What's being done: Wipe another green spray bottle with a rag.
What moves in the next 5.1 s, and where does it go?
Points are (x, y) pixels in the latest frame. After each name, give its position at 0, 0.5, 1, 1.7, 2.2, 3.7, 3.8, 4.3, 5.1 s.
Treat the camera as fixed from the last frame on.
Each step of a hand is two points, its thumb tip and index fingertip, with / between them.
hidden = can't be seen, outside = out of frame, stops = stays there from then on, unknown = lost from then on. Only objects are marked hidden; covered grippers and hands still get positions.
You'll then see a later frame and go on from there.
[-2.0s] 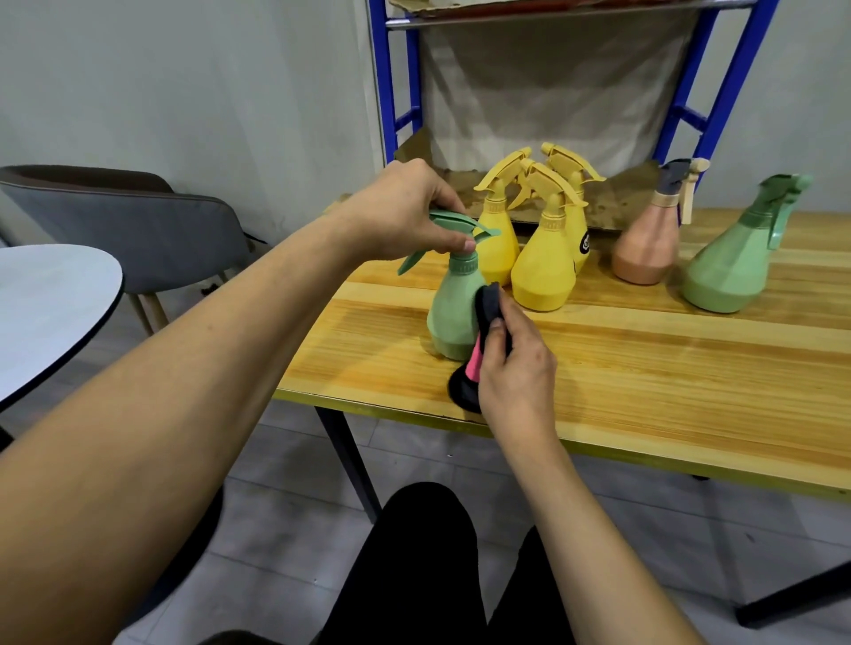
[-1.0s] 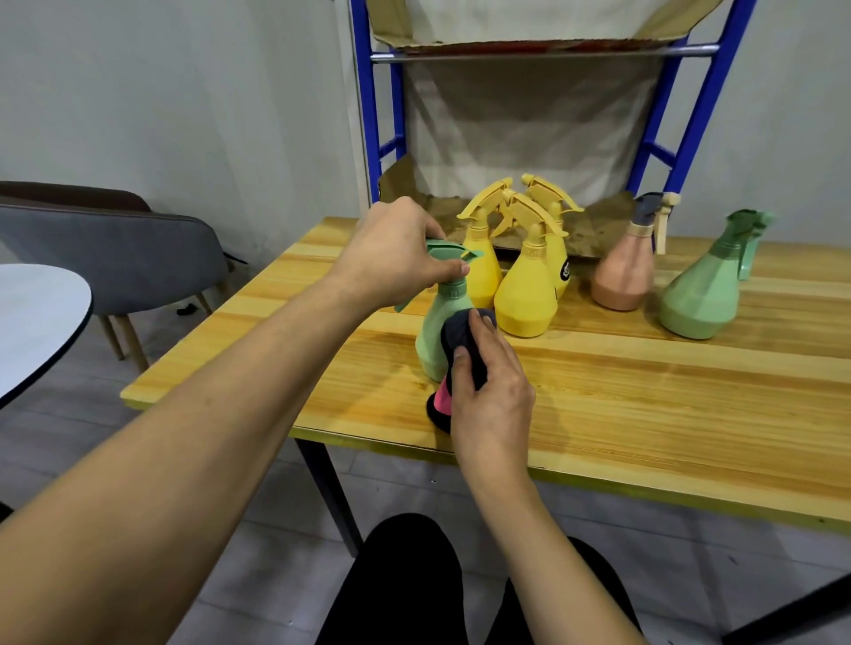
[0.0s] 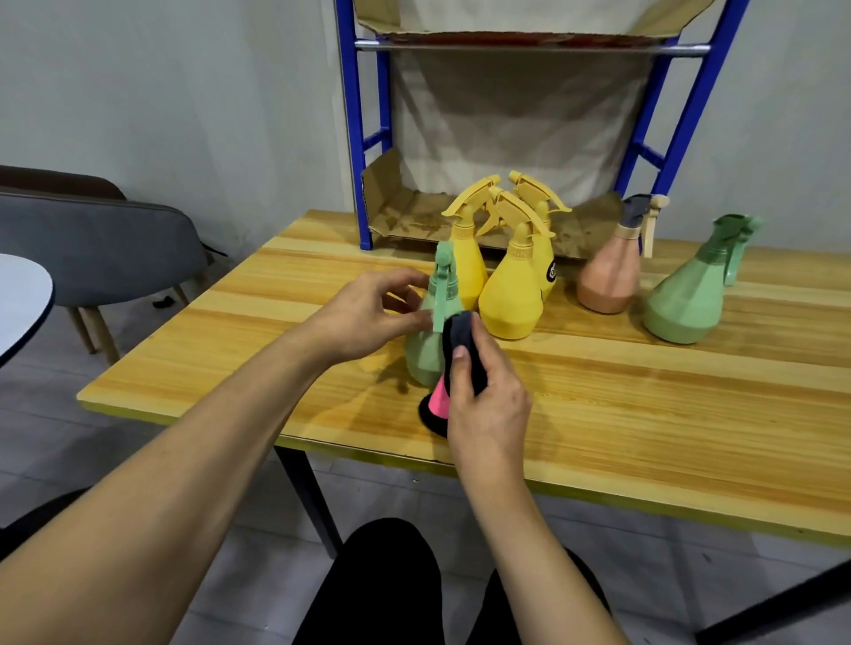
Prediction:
green spray bottle: (435, 328) (437, 334) (410, 318) (411, 328) (403, 320) (422, 338) (421, 334) (422, 337) (415, 327)
dark gray and pink rag: (449, 374) (458, 366) (439, 345) (438, 349) (454, 358) (447, 369) (445, 373) (450, 372) (436, 354)
left hand: (433, 315)/(439, 284) (443, 306)/(436, 279) (411, 296)/(403, 282) (414, 306)/(418, 289) (389, 301)/(383, 283) (432, 317)/(420, 288) (432, 315)/(412, 290) (414, 354)/(409, 309) (429, 358)/(404, 310)
right hand: (459, 348)/(474, 313) (471, 346)/(479, 312) (452, 315)/(454, 292) (440, 318)/(434, 285) (469, 311)/(452, 303) (456, 326)/(448, 297) (451, 333)/(450, 300) (455, 334)/(452, 311) (438, 336)/(449, 299)

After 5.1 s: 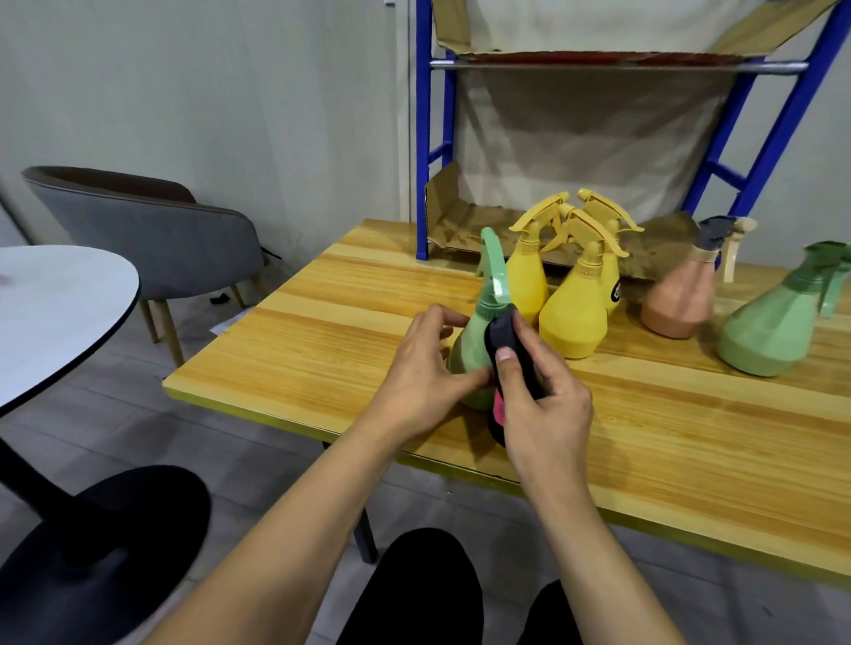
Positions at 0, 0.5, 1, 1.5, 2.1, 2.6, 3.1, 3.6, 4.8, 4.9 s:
green spray bottle: (480, 339) (481, 347) (488, 349) (488, 352) (472, 336) (472, 318) (465, 334) (477, 353) (473, 351) (467, 347)
dark gray and pink rag: (503, 368) (511, 373) (515, 387) (517, 387) (505, 385) (489, 403) (493, 374) (508, 368) (501, 374) (492, 357)
left hand: (493, 371)/(469, 322) (490, 364)/(481, 326) (492, 360)/(480, 324) (490, 352)/(484, 314) (476, 327)/(460, 295) (464, 310)/(449, 280) (476, 331)/(461, 300) (483, 353)/(473, 320) (474, 367)/(462, 331) (476, 367)/(459, 332)
right hand: (506, 350)/(519, 314) (507, 358)/(520, 319) (511, 374)/(525, 338) (515, 378)/(524, 344) (505, 386)/(508, 348) (514, 373)/(505, 361) (502, 360)/(505, 320) (511, 341)/(505, 304) (501, 355)/(508, 317) (495, 350)/(505, 311)

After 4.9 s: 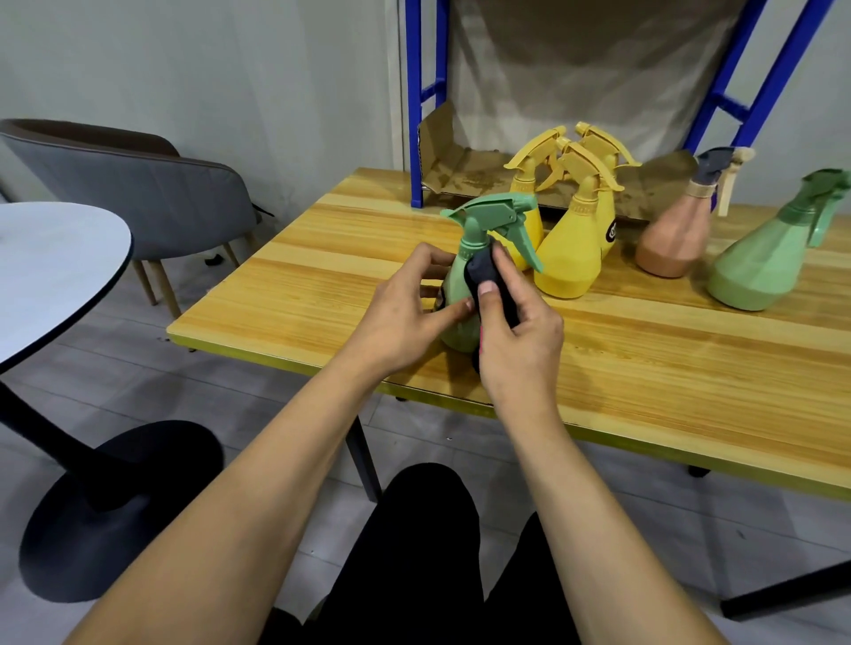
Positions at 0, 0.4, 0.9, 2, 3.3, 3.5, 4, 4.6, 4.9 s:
green spray bottle: (461, 285) (462, 282) (453, 257) stops
dark gray and pink rag: (485, 293) (488, 303) (488, 330) (486, 350) (336, 315) stops
left hand: (471, 303)/(454, 270) (476, 300)/(454, 249) (463, 264)/(442, 233) (468, 266)/(439, 225) (330, 315)/(321, 309) (320, 319)/(323, 313) (299, 293)/(300, 308) (282, 294)/(285, 273) (293, 298)/(300, 274)
right hand: (489, 285)/(499, 246) (492, 294)/(496, 257) (501, 298)/(505, 268) (517, 326)/(511, 319) (359, 304)/(348, 286) (365, 306)/(348, 288) (369, 291)/(362, 285) (344, 352)/(344, 332) (346, 350)/(338, 324)

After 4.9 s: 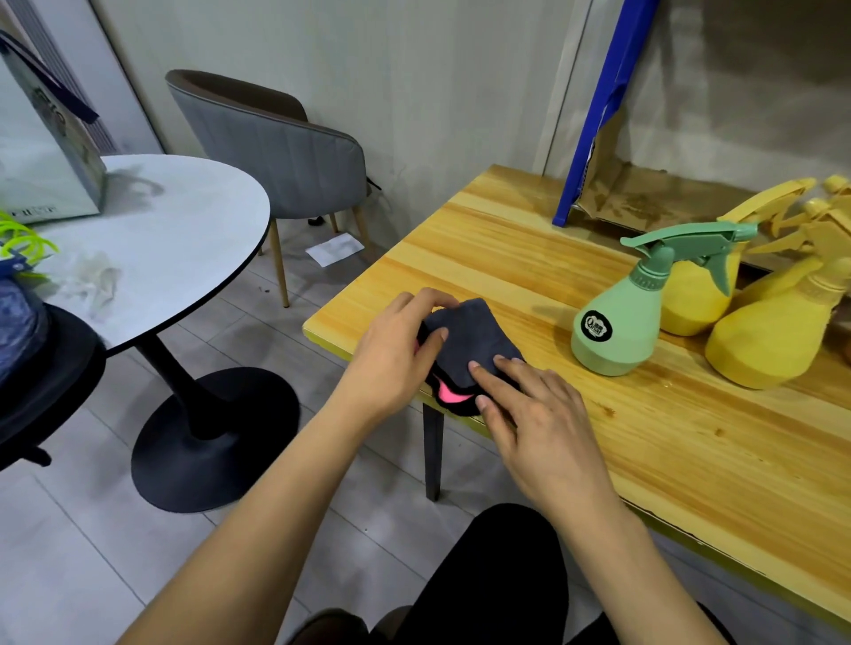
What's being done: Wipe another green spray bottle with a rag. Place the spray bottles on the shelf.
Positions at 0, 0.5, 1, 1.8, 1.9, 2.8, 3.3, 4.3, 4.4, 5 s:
green spray bottle: (625, 313) (625, 313) (625, 313) (625, 313) (625, 313) (628, 294) (650, 245) outside outside outside
dark gray and pink rag: (468, 350) (401, 316) (386, 309) (382, 318) stops
yellow spray bottle: (777, 327) (777, 327) (777, 327) (777, 327) (777, 327) (782, 333) (847, 263) outside outside outside
left hand: (439, 328)/(450, 303) (363, 313)/(374, 301) (407, 342)/(411, 327) (672, 363)/(669, 310) (686, 355)/(679, 288) (648, 322)/(618, 243) (678, 268)/(643, 199) outside outside outside
right hand: (483, 395)/(476, 361) (411, 343)/(398, 310) (446, 344)/(444, 312) (775, 377)/(775, 347) (809, 351)/(823, 332) (750, 344)/(828, 303) (810, 277)/outside outside outside outside

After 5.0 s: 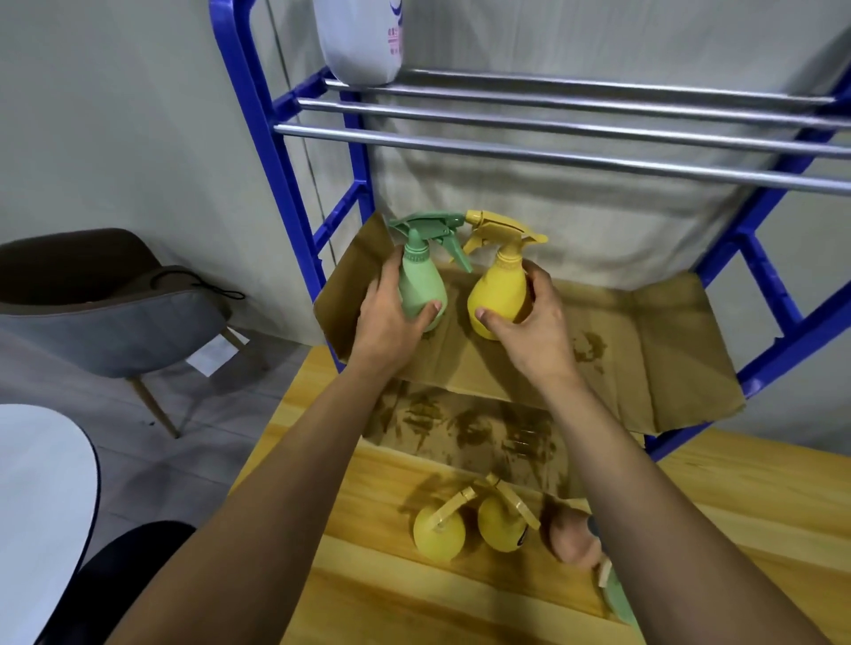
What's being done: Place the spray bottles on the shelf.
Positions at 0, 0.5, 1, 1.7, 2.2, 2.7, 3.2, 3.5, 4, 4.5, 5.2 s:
yellow spray bottle: (503, 519) (503, 519) (501, 519) (580, 395) (591, 317) (596, 326) stops
yellow spray bottle: (439, 528) (439, 528) (439, 528) (439, 528) (439, 528) (439, 528) (439, 528) (444, 533) (439, 527) (437, 519) (419, 411)
left hand: (435, 306)/(398, 250) (432, 432)/(432, 400) (458, 532)/(463, 509) (470, 512)/(477, 491) (459, 518)/(466, 499) (466, 543)/(471, 524) (448, 601)/(443, 556) (445, 586)/(423, 527) (415, 562)/(414, 512) (431, 537)/(422, 517) (404, 440)/(405, 409)
right hand: (482, 312)/(526, 265) (550, 428)/(553, 406) (515, 512)/(516, 499) (661, 369)/(647, 354) (638, 284)/(635, 272) (646, 376)/(646, 336) (471, 514)/(453, 476) (472, 517)/(457, 497) (462, 567)/(465, 532) (438, 535)/(451, 506) (429, 414)/(435, 393)

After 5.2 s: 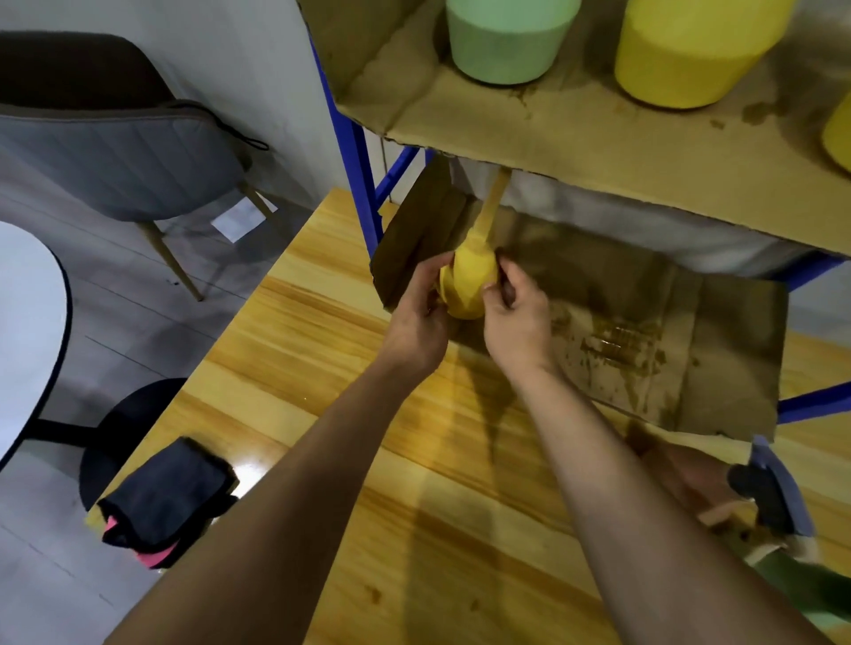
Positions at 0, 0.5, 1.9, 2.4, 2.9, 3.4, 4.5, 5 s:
pink spray bottle: (705, 481) (705, 481) (641, 454) (572, 310) (558, 297) stops
green spray bottle: (798, 582) (798, 582) (798, 582) (798, 582) (798, 582) (798, 582) (703, 392) (675, 347)
left hand: (442, 311)/(450, 267) (442, 358)/(456, 316) (589, 481)/(608, 411) (542, 340)/(544, 286) (521, 365)/(527, 320) (645, 511)/(681, 493) (655, 431)/(672, 356) (624, 388)/(639, 318)
right hand: (485, 280)/(496, 252) (539, 383)/(547, 341) (632, 518)/(686, 469) (563, 366)/(602, 317) (567, 380)/(600, 336) (694, 603)/(699, 573) (678, 418)/(730, 382) (661, 391)/(712, 341)

